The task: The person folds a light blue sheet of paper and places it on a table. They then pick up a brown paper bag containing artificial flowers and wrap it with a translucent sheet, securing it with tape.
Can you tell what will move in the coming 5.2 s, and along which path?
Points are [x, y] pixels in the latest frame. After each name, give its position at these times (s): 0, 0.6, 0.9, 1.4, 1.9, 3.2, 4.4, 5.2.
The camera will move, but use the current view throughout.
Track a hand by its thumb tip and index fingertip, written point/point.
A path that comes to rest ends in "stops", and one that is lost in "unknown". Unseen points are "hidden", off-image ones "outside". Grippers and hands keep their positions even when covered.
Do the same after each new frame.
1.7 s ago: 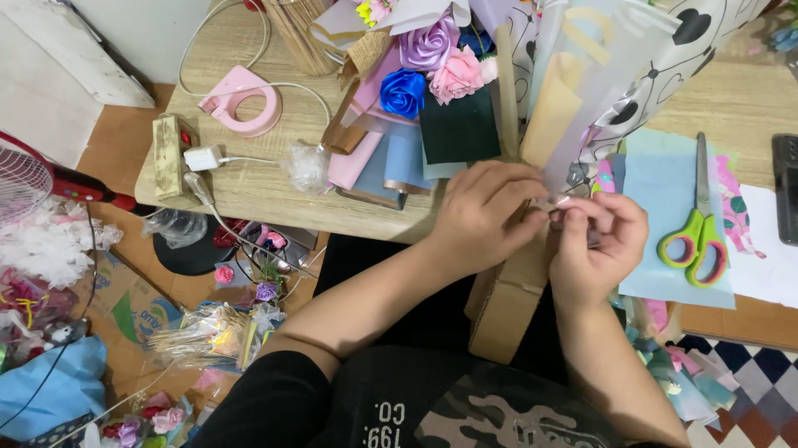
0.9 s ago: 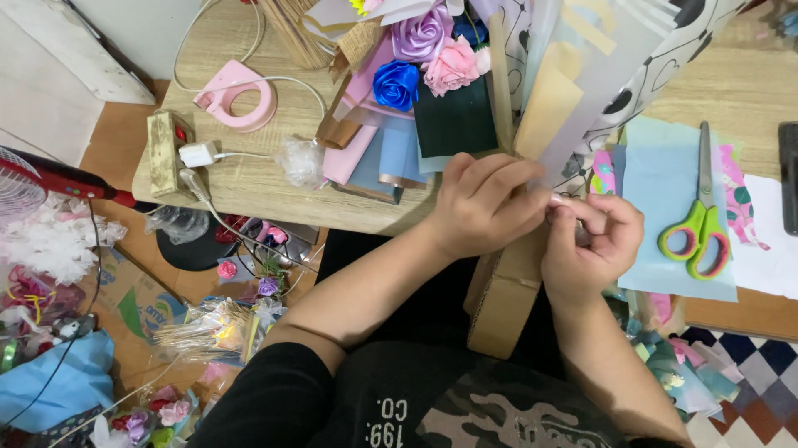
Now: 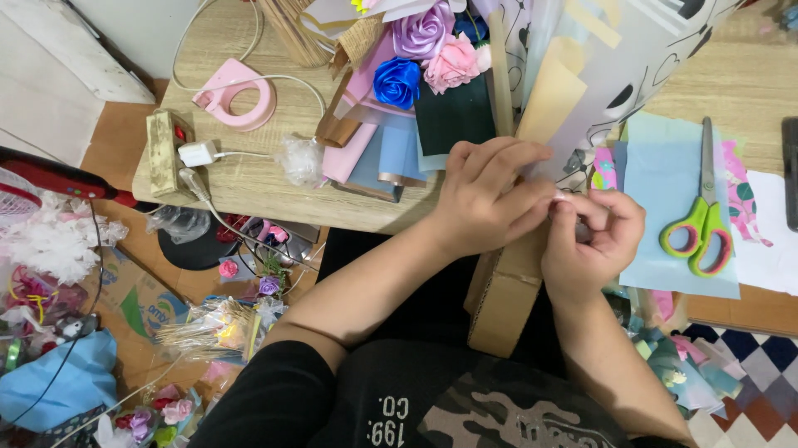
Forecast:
cardboard bouquet with layered wrapping sheets: [551, 143] [551, 143] [552, 142] [553, 145] [551, 148] [565, 154] [557, 176] [562, 182]
translucent olive-beige wrapping sheet: [501, 81] [501, 81] [500, 78] [501, 79] [501, 101] [507, 110] [550, 105] [560, 107]
left hand: [548, 196]/[544, 192] [546, 199]/[539, 188] [543, 192]/[537, 183] [516, 166]/[514, 174] [475, 136]/[496, 139] [449, 138]/[455, 140] [433, 171]/[447, 168] [443, 188]/[448, 186]
right hand: [564, 199]/[599, 198] [560, 198]/[595, 197] [555, 197]/[590, 201] [558, 199]/[588, 209] [564, 194]/[592, 216] [604, 198]/[628, 215] [593, 220]/[668, 190] [566, 240]/[689, 215]

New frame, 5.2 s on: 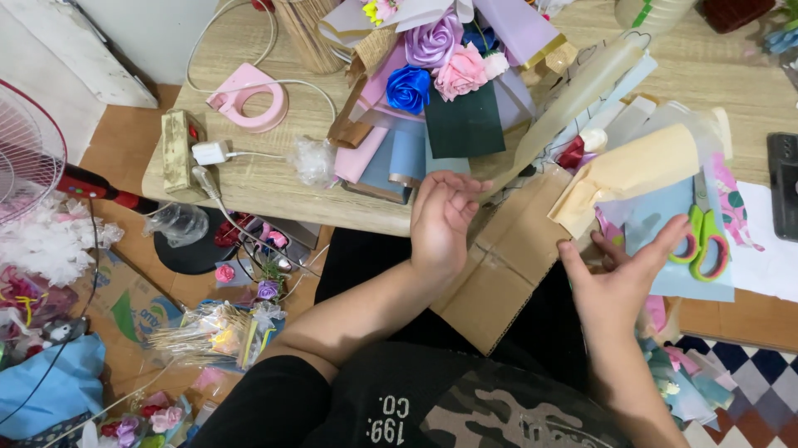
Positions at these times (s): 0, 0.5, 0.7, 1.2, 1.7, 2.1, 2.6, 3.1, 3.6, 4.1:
cardboard bouquet with layered wrapping sheets: [561, 187] [550, 185] [555, 190] [604, 201] [604, 218] [605, 222] [626, 231] [601, 178] [581, 186] [585, 186]
translucent olive-beige wrapping sheet: [561, 115] [551, 107] [546, 100] [534, 124] [521, 129] [508, 128] [419, 167] [424, 209] [452, 266] [499, 286]
strip of clear tape: hidden hidden [478, 195] [454, 181] [442, 183] [431, 183] [348, 180] [362, 201] [392, 227] [419, 240]
left hand: [449, 189]/[454, 187] [440, 189]/[451, 191] [435, 190]/[445, 192] [387, 181]/[397, 187] [372, 184]/[380, 189] [364, 185]/[372, 190] [296, 175]/[301, 182] [308, 184]/[315, 185] [358, 204]/[358, 204] [387, 223]/[405, 233]
right hand: [565, 242]/[681, 218] [517, 273]/[552, 240] [533, 273]/[554, 240] [604, 275]/[599, 238] [580, 292]/[572, 269] [578, 292]/[567, 273] [596, 297]/[574, 273] [583, 240]/[595, 232] [575, 254]/[597, 229] [531, 312]/[530, 296]

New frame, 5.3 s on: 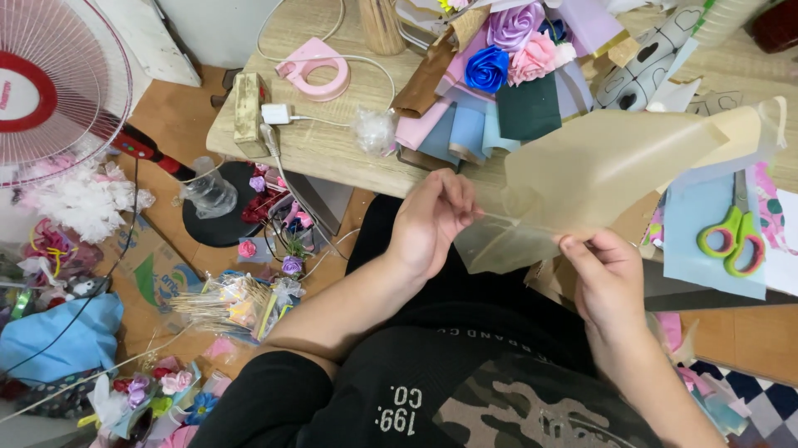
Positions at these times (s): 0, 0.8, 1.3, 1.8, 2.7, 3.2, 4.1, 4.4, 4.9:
translucent olive-beige wrapping sheet: [574, 180] [575, 203] [629, 199] [584, 191] [567, 206] [562, 204] [541, 205] [537, 206] [533, 205]
left hand: [436, 174]/[446, 201] [386, 152]/[384, 178] [290, 139]/[326, 135] [284, 119]/[323, 96] [327, 99]/[339, 97] [350, 115]/[356, 107] [383, 148]/[377, 131] [377, 149]/[378, 129] [365, 127]/[358, 109]
right hand: [566, 237]/[569, 234] [608, 239]/[611, 240] [633, 228]/[637, 223] [609, 219]/[610, 217] [603, 217]/[603, 219] [598, 216]/[597, 213] [579, 220]/[580, 218] [575, 221]/[574, 217] [566, 222]/[565, 220]

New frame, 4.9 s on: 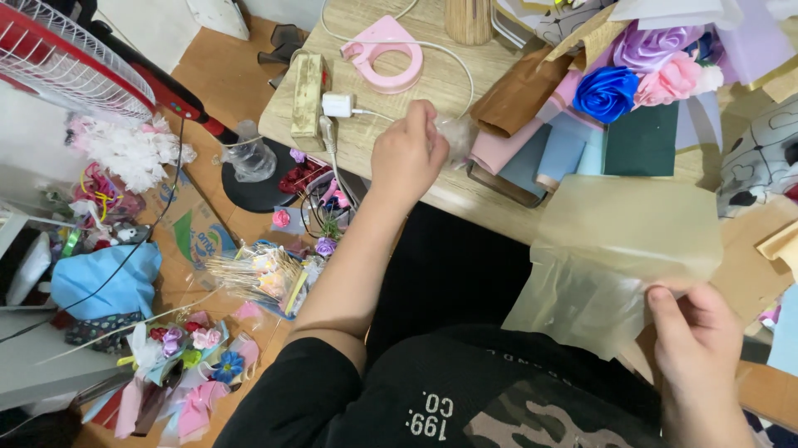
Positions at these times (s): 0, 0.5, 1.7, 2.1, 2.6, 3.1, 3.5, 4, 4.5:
translucent olive-beige wrapping sheet: [617, 259] [615, 258] [640, 312] [703, 352] [680, 358] [664, 352] [696, 357] [694, 369] [672, 366]
left hand: [435, 141]/[431, 121] [448, 152]/[446, 141] [507, 187]/[492, 188] outside/[750, 433] outside/[757, 444] outside/[761, 447] outside outside [729, 421]/[730, 439]
right hand: [656, 288]/[655, 285] [655, 287]/[652, 285] [712, 346]/[699, 350] [715, 414]/[701, 397] [708, 416]/[691, 406] [710, 432]/[692, 405] [747, 443]/[701, 399] [739, 444]/[715, 419] [711, 425]/[698, 412]

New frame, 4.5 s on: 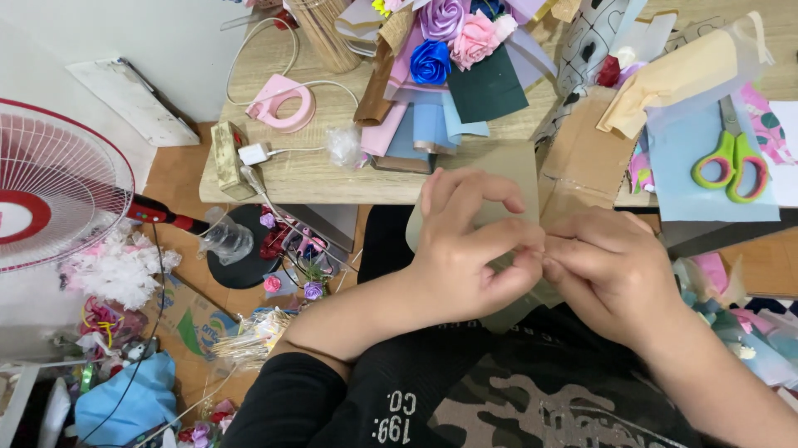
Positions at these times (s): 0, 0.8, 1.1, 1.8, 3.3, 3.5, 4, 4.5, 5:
translucent olive-beige wrapping sheet: [493, 224] [491, 220] [509, 245] [511, 255] [505, 237] [493, 231] [450, 245] [445, 240] [465, 246]
left hand: [530, 241]/[530, 252] [525, 246]/[517, 229] [534, 232]/[527, 230] [525, 226]/[523, 232] [463, 177]/[466, 184] [421, 157]/[424, 159] [332, 151]/[332, 148] [338, 159]/[336, 155] [401, 173]/[394, 166]
right hand: [543, 257]/[541, 256] [539, 247]/[527, 245] [542, 245]/[534, 243] [530, 241]/[534, 245] [518, 224]/[511, 223] [506, 214]/[498, 217] [468, 212]/[460, 214] [463, 216]/[458, 215] [480, 228]/[481, 225]

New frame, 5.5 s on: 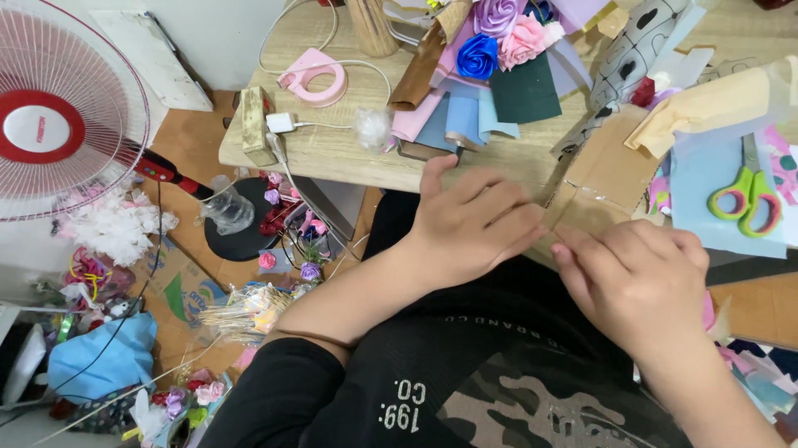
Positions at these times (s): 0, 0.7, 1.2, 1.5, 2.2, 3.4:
translucent olive-beige wrapping sheet: [542, 236] [585, 211] [610, 219] [620, 208] [630, 235] [628, 243]
left hand: [538, 214]/[525, 217] [532, 218]/[520, 247] [538, 245]/[531, 256] [549, 239]/[537, 259] [557, 251]/[550, 250] [547, 228]/[543, 226]
right hand: [559, 236]/[567, 233] [568, 260]/[618, 218] [672, 301]/[603, 233] [629, 388]/[562, 244] [574, 248]/[566, 257] [602, 244]/[597, 242]

